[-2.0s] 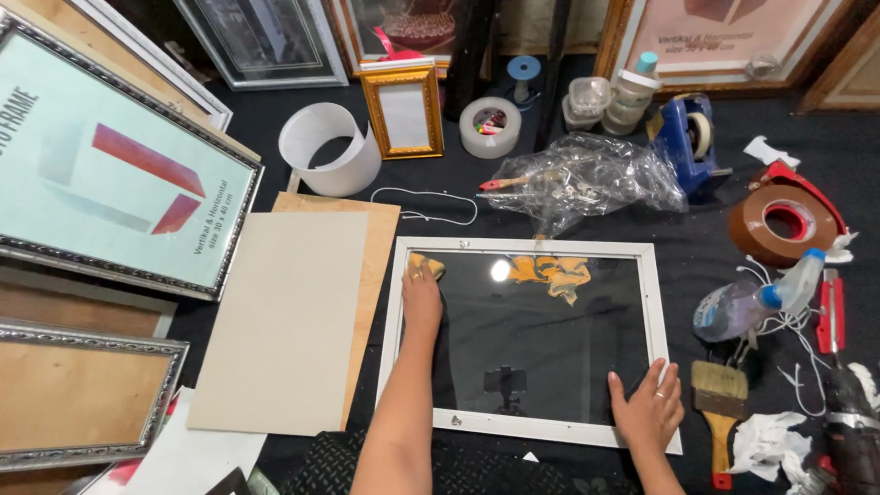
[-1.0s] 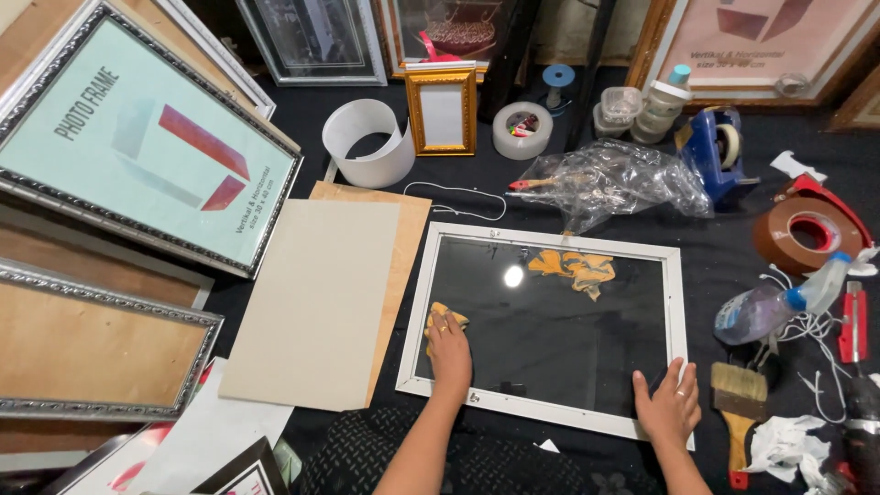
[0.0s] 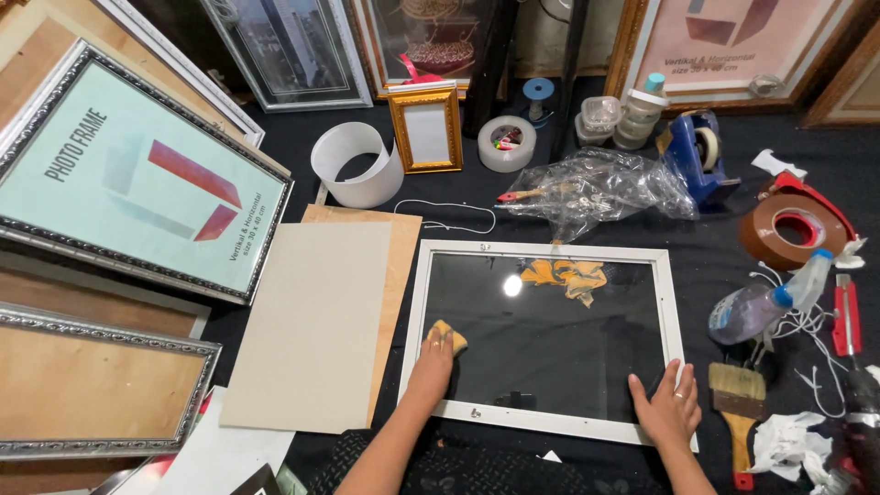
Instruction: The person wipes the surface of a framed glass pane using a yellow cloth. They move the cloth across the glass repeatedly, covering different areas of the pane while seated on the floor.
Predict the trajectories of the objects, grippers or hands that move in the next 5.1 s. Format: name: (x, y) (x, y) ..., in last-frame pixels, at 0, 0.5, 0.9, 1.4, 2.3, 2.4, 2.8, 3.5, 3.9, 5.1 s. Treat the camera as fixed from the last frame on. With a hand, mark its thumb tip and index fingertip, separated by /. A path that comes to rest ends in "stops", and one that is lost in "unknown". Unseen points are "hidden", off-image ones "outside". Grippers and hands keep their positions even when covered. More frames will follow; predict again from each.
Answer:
yellow wiping cloth: (447, 338) (449, 356) (476, 272) (498, 354) (529, 338) (536, 380) (538, 265) (561, 379) (566, 262) (610, 295)
left hand: (433, 360)/(449, 330) (451, 364)/(458, 341) (476, 278)/(479, 255) (491, 375)/(506, 352) (526, 358)/(531, 334) (522, 395)/(538, 378) (538, 282)/(543, 274) (550, 384)/(561, 375) (563, 275)/(571, 264) (612, 301)/(614, 295)
right hand: (633, 374)/(678, 361) (631, 370)/(675, 357) (625, 370)/(676, 358) (625, 369)/(675, 357) (623, 368)/(674, 357) (623, 368)/(673, 356) (623, 370)/(674, 355) (623, 369)/(672, 354) (624, 369)/(673, 352) (647, 363)/(668, 351)

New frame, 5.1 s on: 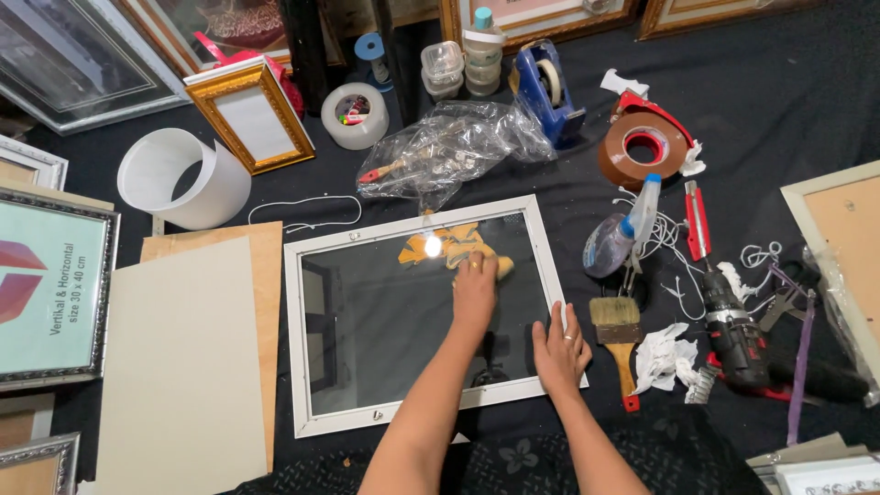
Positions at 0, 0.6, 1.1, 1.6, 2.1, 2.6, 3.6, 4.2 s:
yellow wiping cloth: (488, 265) (520, 262) (520, 309) (520, 251) (525, 277) (531, 358) (437, 350) (413, 372)
left hand: (491, 271)/(491, 265) (516, 264)/(518, 264) (521, 318)/(526, 305) (519, 257)/(524, 245) (527, 287)/(533, 274) (555, 389)/(557, 372) (450, 365)/(451, 358) (420, 387)/(419, 384)
right hand: (537, 324)/(556, 305) (540, 326)/(556, 304) (545, 323)/(556, 304) (543, 324)/(557, 303) (563, 318)/(562, 304) (580, 319)/(559, 301) (568, 320)/(560, 304) (554, 319)/(557, 302)

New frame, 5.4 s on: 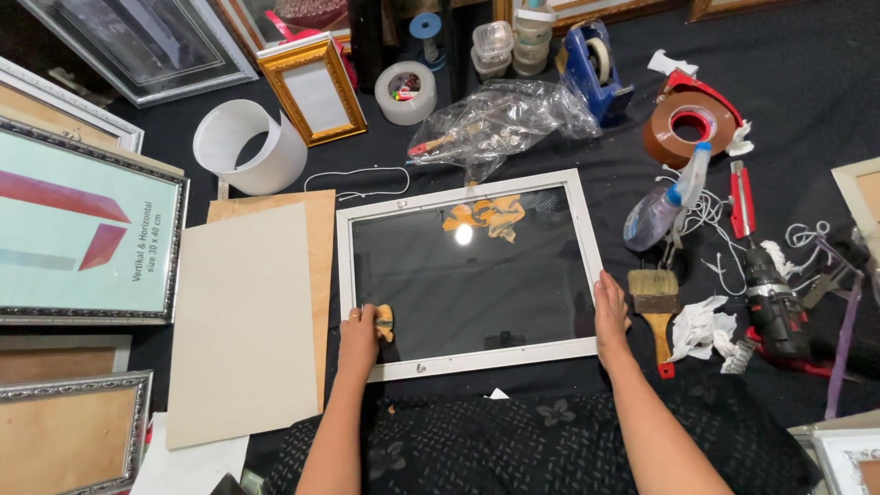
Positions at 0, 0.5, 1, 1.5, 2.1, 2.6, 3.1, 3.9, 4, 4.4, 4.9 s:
yellow wiping cloth: (382, 323) (526, 281) (562, 270) (368, 287) (536, 245) (509, 245) (368, 257) (528, 215) (481, 218) (364, 236) (378, 233)
left hand: (375, 333)/(374, 316) (529, 295)/(528, 283) (562, 276)/(568, 268) (362, 308)/(362, 285) (542, 258)/(542, 239) (506, 253)/(510, 242) (371, 271)/(365, 256) (528, 228)/(541, 210) (485, 230)/(494, 216) (364, 252)/(362, 235) (376, 248)/(374, 224)
right hand: (599, 282)/(601, 272) (596, 282)/(598, 271) (598, 283)/(597, 271) (591, 288)/(594, 273) (586, 287)/(592, 272) (586, 290)/(593, 274) (583, 293)/(593, 277) stops

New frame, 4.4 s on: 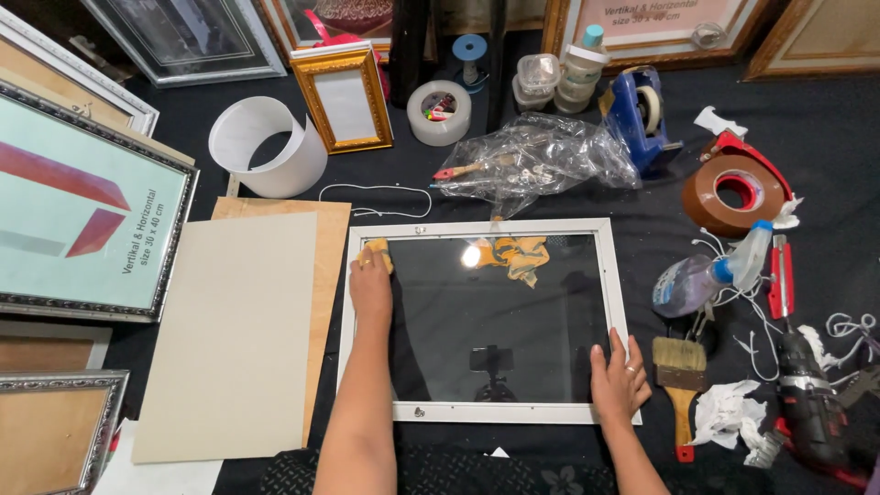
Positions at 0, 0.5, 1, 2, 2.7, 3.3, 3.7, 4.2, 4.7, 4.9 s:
yellow wiping cloth: (377, 253) (392, 252) (365, 246) (455, 245) (586, 260) (585, 356) (562, 371) (428, 377) (391, 370) (447, 386)
left hand: (374, 269)/(375, 252) (388, 267)/(389, 242) (369, 257)/(365, 250) (453, 256)/(445, 237) (583, 267)/(592, 253) (593, 366)/(605, 353) (578, 391)/(591, 391) (427, 387)/(446, 378) (387, 388)/(392, 363) (439, 396)/(432, 375)
right hand: (597, 349)/(612, 332) (597, 347)/(609, 331) (596, 347)/(609, 330) (592, 347)/(609, 329) (607, 347)/(618, 329) (658, 359)/(650, 336) (663, 363)/(652, 339) (598, 366)/(615, 352) (544, 422)/(557, 391) (506, 436)/(502, 406)

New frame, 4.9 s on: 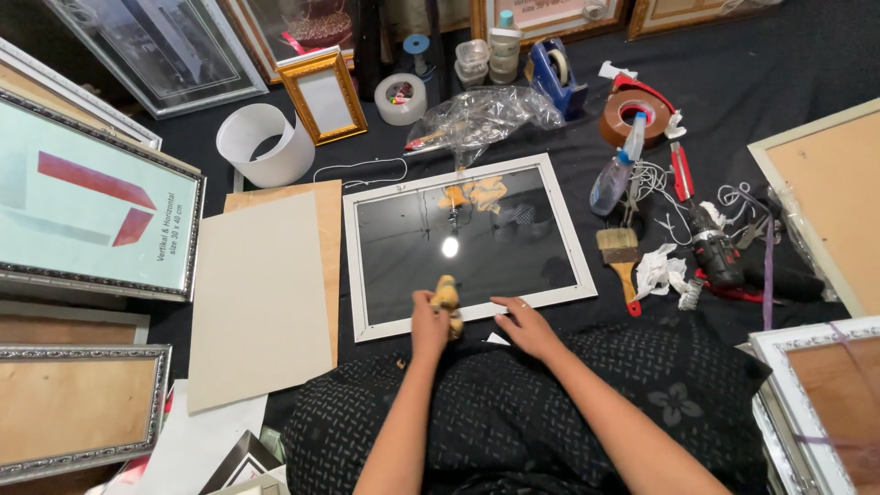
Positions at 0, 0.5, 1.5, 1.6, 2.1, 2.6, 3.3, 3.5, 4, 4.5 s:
yellow wiping cloth: (447, 301) (533, 317) (517, 258) (549, 258) (572, 267) (505, 285) (356, 331) (369, 333) (369, 337) (365, 302)
white frame with glass pane: (462, 246) (462, 246) (462, 246) (462, 246) (465, 249) (441, 268) stops
left hand: (442, 309)/(433, 295) (421, 318)/(418, 308) (365, 326)/(351, 317) (365, 327)/(352, 320) (368, 327)/(349, 320) (342, 339)/(336, 351) (326, 329)/(340, 347) (335, 328)/(345, 350) stops
right hand: (498, 316)/(492, 299) (531, 311)/(534, 295) (519, 270)/(510, 254) (558, 275)/(547, 256) (560, 278)/(573, 268) (505, 304)/(506, 288) (369, 346)/(351, 332) (387, 343)/(380, 332) (376, 355)/(367, 347) (368, 312)/(366, 313)

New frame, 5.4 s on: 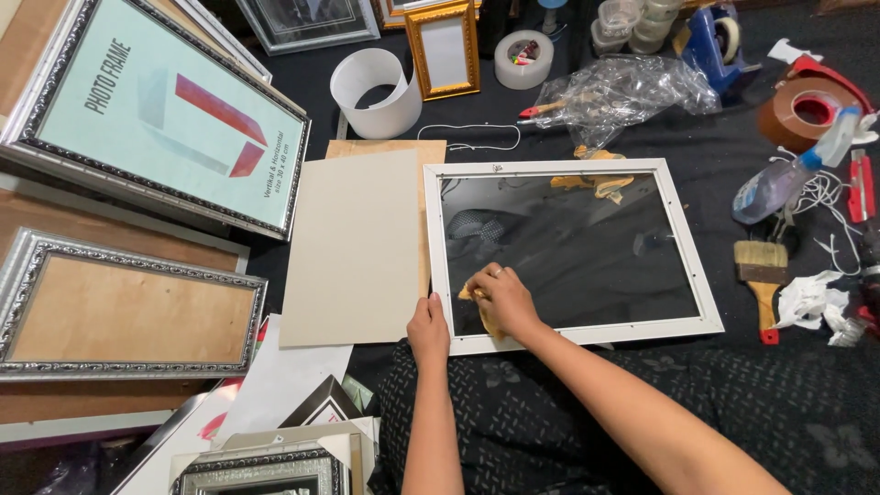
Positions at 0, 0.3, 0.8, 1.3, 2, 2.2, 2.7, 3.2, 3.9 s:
yellow wiping cloth: (480, 300) (466, 317) (681, 301) (500, 278) (663, 239) (623, 225) (454, 267) (446, 188) (523, 199)
left hand: (433, 294)/(438, 314) (432, 294)/(436, 316) (431, 295)/(437, 307) (428, 286)/(436, 303) (423, 281)/(432, 288) (430, 279)/(434, 281) (428, 279)/(435, 289) (431, 276)/(440, 290) (434, 280)/(442, 296)
right hand: (474, 301)/(474, 294) (473, 327)/(474, 332) (684, 305)/(676, 304) (503, 297)/(495, 280) (678, 253)/(660, 223) (622, 237)/(621, 217) (456, 280)/(449, 266) (447, 198)/(439, 185) (529, 208)/(517, 182)

